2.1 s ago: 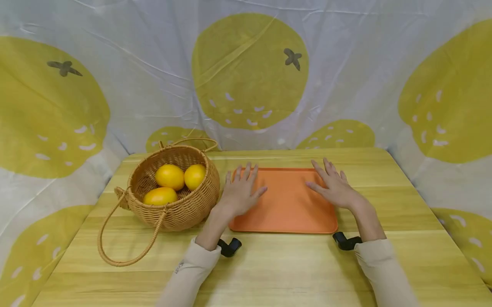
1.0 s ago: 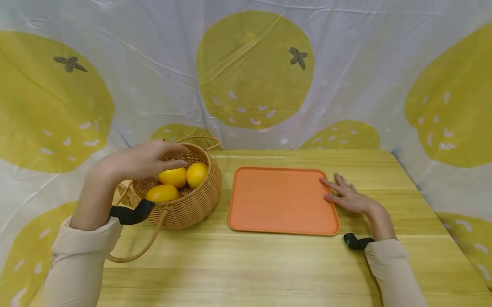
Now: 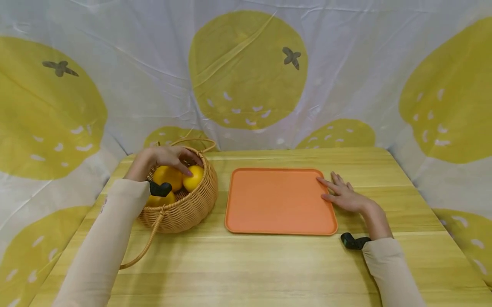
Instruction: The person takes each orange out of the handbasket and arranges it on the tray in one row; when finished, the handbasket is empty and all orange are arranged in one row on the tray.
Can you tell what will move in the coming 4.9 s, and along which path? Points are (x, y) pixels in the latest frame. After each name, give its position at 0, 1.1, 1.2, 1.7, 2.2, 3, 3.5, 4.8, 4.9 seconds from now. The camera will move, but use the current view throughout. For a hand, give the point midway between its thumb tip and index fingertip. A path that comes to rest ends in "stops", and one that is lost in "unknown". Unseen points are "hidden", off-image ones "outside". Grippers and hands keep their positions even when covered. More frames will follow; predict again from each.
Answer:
orange: (194, 177) (190, 179) (191, 179) (191, 180) (190, 181) (183, 172) (185, 145) (251, 186) (252, 186)
left hand: (192, 171) (189, 175) (190, 175) (190, 175) (189, 178) (181, 167) (180, 140) (251, 181) (251, 179)

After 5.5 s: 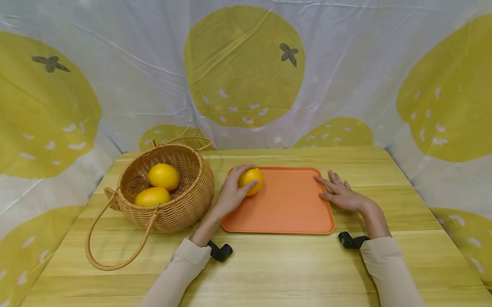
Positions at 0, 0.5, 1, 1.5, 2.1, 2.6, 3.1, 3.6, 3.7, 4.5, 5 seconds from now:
orange: (250, 181) (243, 175) (242, 173) (239, 172) (240, 172) (240, 171) (241, 170) (243, 170) (244, 170) (252, 171) (252, 171)
left hand: (252, 174) (242, 165) (239, 166) (235, 164) stops

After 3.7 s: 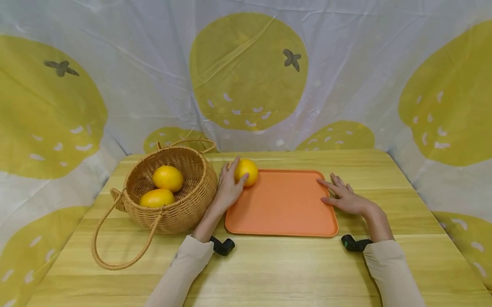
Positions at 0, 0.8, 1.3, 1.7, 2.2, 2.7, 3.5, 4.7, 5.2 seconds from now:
orange: (168, 178) (168, 178) (168, 178) (168, 178) (171, 180) (173, 181) (178, 181) (174, 163) (186, 145)
left hand: (239, 164) (180, 134) (165, 150) (174, 168) (172, 177) (174, 178) (176, 179) (173, 161) (180, 140)

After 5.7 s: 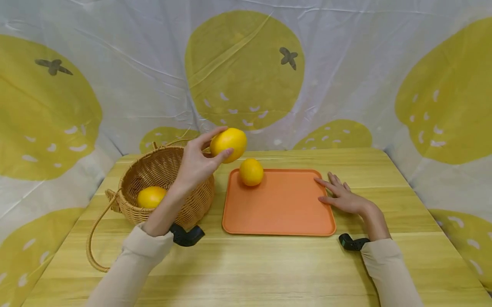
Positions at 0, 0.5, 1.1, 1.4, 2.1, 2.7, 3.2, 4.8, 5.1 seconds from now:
orange: (251, 172) (251, 172) (248, 172) (237, 172) stops
orange: (228, 145) (278, 167) (282, 174) (270, 172) stops
left hand: (225, 140) (275, 161) (277, 167) (266, 167) stops

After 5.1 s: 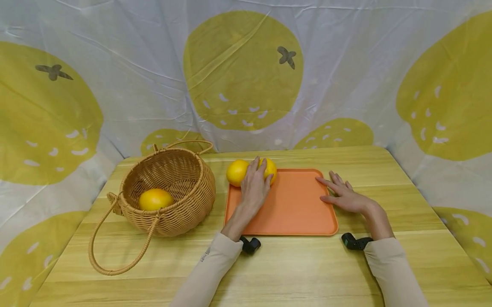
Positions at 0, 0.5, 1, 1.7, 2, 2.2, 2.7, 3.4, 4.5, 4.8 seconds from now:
left hand: (265, 166) (267, 167) (269, 168) (271, 169) (270, 168) (268, 164) (240, 146) (166, 146) (160, 192) (158, 195)

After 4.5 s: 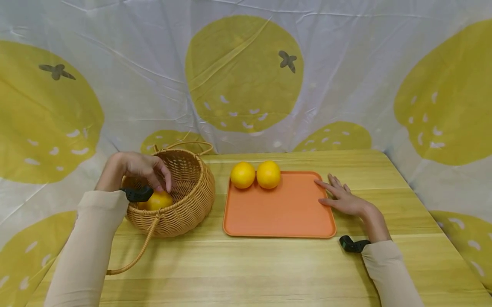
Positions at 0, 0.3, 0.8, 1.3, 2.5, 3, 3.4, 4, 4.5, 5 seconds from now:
orange: (158, 200) (158, 201) (160, 200) (163, 197) (174, 189) (175, 182) (178, 182) (178, 184) stops
left hand: (159, 193) (158, 195) (162, 196) (166, 192) (173, 183) (173, 177) (176, 176) (175, 178) stops

